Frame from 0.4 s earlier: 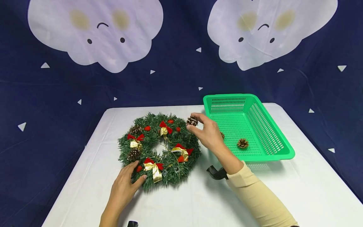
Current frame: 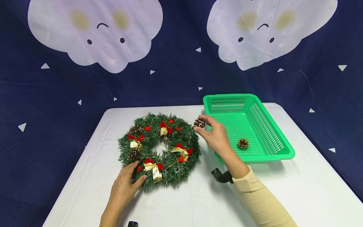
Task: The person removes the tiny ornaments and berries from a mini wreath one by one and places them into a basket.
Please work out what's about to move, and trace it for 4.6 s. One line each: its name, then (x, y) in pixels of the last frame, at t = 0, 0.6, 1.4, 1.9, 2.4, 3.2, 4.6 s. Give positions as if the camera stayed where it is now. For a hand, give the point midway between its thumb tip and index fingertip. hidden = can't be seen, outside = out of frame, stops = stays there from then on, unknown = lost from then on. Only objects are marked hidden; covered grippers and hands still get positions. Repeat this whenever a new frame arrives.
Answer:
small white-tipped pine cone: (200, 124) (213, 124) (226, 124) (230, 125) (233, 125) (233, 130) (233, 143)
right hand: (197, 122) (211, 122) (225, 122) (229, 122) (232, 123) (231, 128) (225, 127)

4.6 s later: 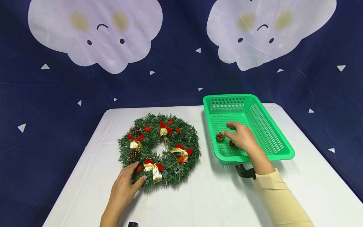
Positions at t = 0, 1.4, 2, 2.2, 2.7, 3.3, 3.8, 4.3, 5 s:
right hand: (225, 128) (176, 131) (160, 134) (154, 136) (141, 140) (133, 144) (132, 150) (132, 154) (132, 154)

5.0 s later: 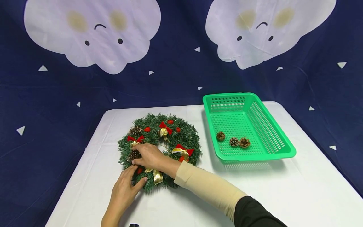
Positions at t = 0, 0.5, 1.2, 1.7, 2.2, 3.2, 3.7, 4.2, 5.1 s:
small brown pine cone: (136, 155) (137, 151) (143, 140) (155, 135) (169, 127) (201, 119) (215, 119) (224, 121) (230, 124)
right hand: (132, 155) (133, 151) (142, 140) (154, 134) (167, 126) (200, 118) (214, 118) (223, 119) (231, 122)

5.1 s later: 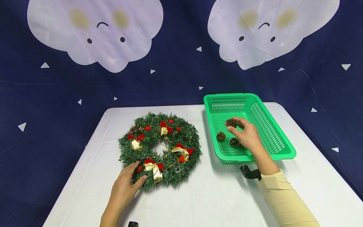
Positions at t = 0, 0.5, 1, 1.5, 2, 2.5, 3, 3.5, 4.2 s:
small brown pine cone: (231, 124) (233, 127) (234, 130) (224, 144) stops
right hand: (231, 122) (232, 125) (232, 129) (232, 131) (229, 127) (215, 123) (197, 122) (179, 122) (158, 121)

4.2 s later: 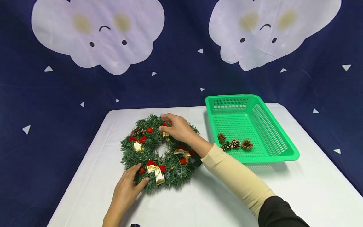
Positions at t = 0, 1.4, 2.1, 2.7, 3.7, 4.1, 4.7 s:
small brown pine cone: (138, 132) (138, 132) (138, 132) (138, 131) (138, 130) (138, 128) (144, 125)
right hand: (160, 123) (140, 124) (136, 129) (137, 131) (137, 129) (137, 127) (142, 125)

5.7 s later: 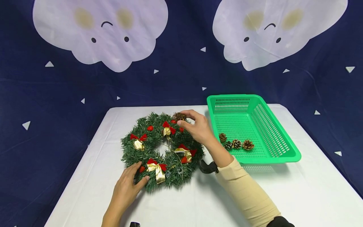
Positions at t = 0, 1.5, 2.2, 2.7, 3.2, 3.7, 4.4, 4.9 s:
small brown pine cone: (180, 118) (219, 127) (226, 131) (231, 131) (233, 132) (234, 133) (238, 137) (238, 137)
right hand: (179, 118) (219, 126) (226, 130) (231, 130) (233, 130) (237, 130) (235, 127) (221, 132)

